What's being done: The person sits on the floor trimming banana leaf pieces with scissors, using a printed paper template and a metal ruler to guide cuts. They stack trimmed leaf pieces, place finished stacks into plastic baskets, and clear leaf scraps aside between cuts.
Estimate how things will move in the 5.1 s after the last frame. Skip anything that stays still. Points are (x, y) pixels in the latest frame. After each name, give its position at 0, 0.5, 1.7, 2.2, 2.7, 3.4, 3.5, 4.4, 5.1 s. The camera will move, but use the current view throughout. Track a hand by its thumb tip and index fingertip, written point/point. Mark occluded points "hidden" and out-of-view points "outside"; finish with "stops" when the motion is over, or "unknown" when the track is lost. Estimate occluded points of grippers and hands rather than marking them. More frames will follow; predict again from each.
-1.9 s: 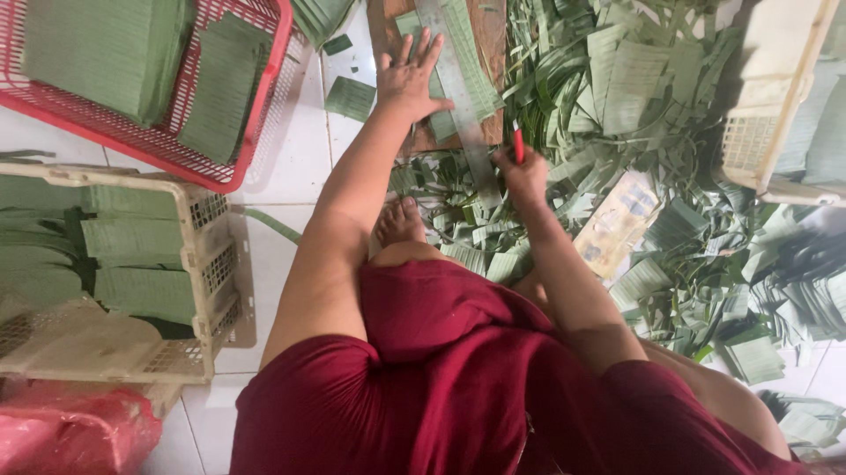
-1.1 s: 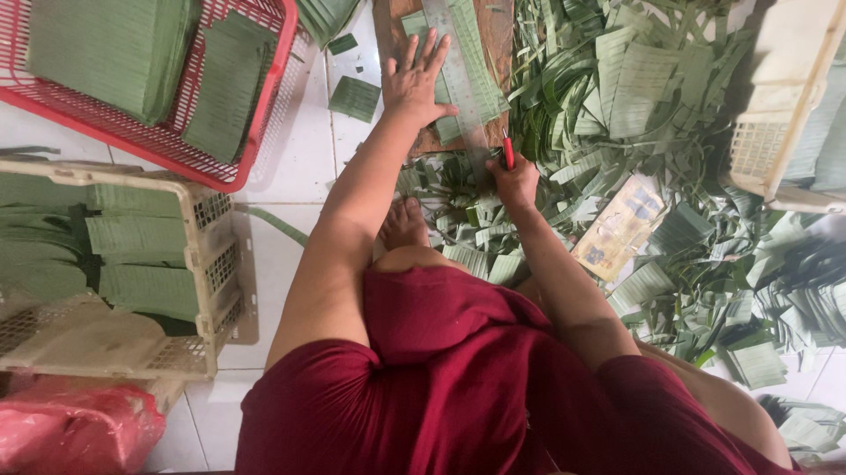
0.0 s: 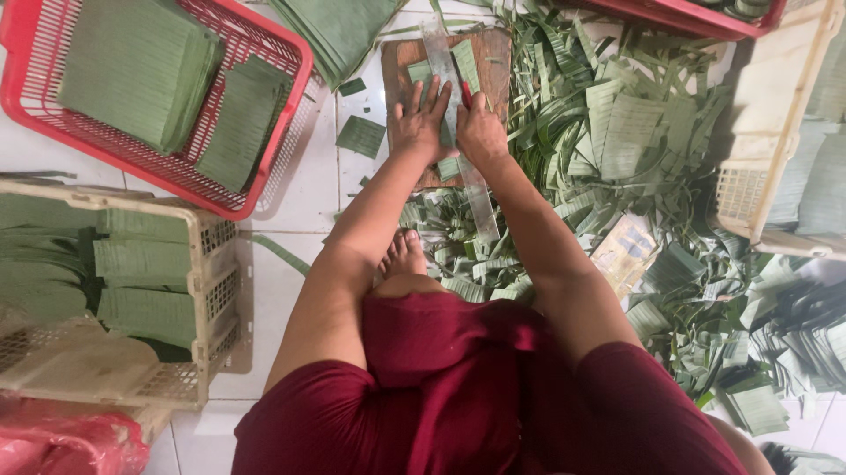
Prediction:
red-handled utility knife: (465, 90) (463, 87) (465, 86) (472, 123) (490, 138) (482, 153) (492, 171) (524, 104) (524, 104)
metal ruler: (459, 132) (459, 130) (459, 130) (461, 130) (460, 130) (458, 125) (459, 126) (455, 92) (472, 95)
left hand: (453, 157)/(447, 82) (452, 156)/(447, 81) (454, 155)/(447, 82) (454, 155)/(446, 79) (455, 152)/(445, 77) (455, 154)/(445, 80) (454, 156)/(445, 81) (431, 105)/(417, 42) (432, 107)/(422, 71)
right hand: (456, 98)/(474, 97) (453, 96)/(471, 92) (452, 93)/(470, 87) (464, 134)/(476, 127) (481, 157)/(493, 151) (475, 166)/(490, 160) (488, 181)/(501, 173) (469, 170)/(483, 131) (447, 131)/(464, 101)

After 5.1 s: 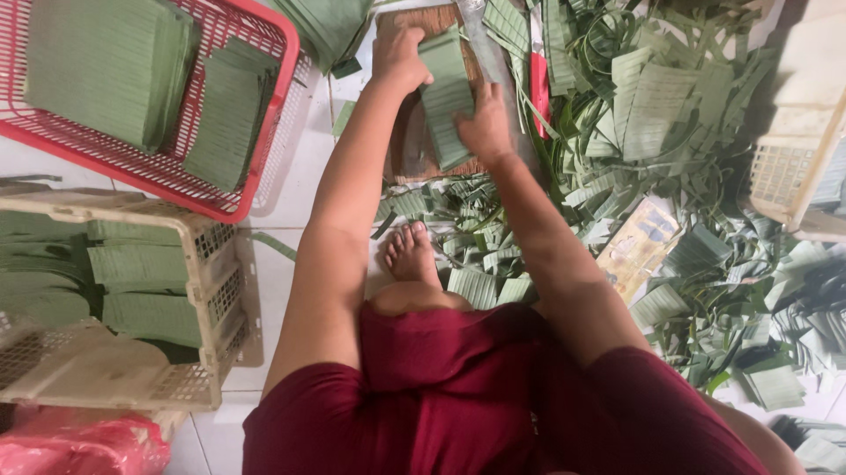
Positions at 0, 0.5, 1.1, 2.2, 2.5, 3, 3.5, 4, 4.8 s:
metal ruler: (492, 69) (492, 69) (492, 69) (492, 69) (492, 69) (492, 69) (492, 69) (492, 69) (509, 135)
stack of banana leaf pieces: (448, 99) (442, 102) (454, 94) (425, 91) (438, 85) (433, 112) (440, 107) (440, 96) (438, 90)
left hand: (435, 79)/(423, 39) (429, 71)/(430, 43) (403, 105)/(400, 86) (420, 76)/(451, 59) (437, 93)/(439, 78) (437, 116)/(433, 91) (416, 100)/(410, 86) (421, 62)/(415, 4) (447, 131)/(426, 56)
right hand: (453, 107)/(470, 73) (443, 105)/(461, 65) (472, 131)/(484, 87) (406, 152)/(461, 79) (460, 130)/(470, 81) (471, 137)/(451, 91) (480, 135)/(488, 116) (449, 131)/(472, 110) (511, 156)/(526, 144)

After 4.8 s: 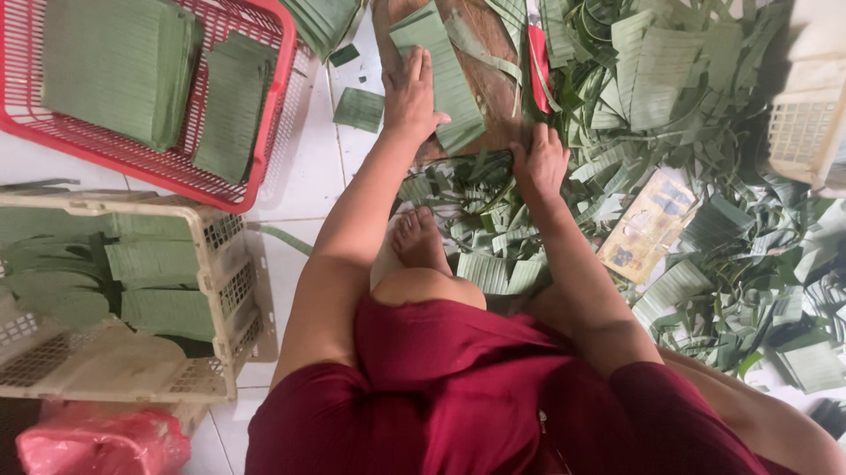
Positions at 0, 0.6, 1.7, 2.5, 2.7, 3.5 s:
red-handled utility knife: (537, 53) (537, 53) (536, 52) (485, 53) (492, 52) (457, 47)
metal ruler: (505, 95) (456, 90) (461, 102) stops
right hand: (516, 141)/(531, 127) (479, 147)/(485, 140) (522, 97)/(551, 74) (481, 69)/(491, 52) (484, 90)/(498, 58) (454, 57)/(469, 50)

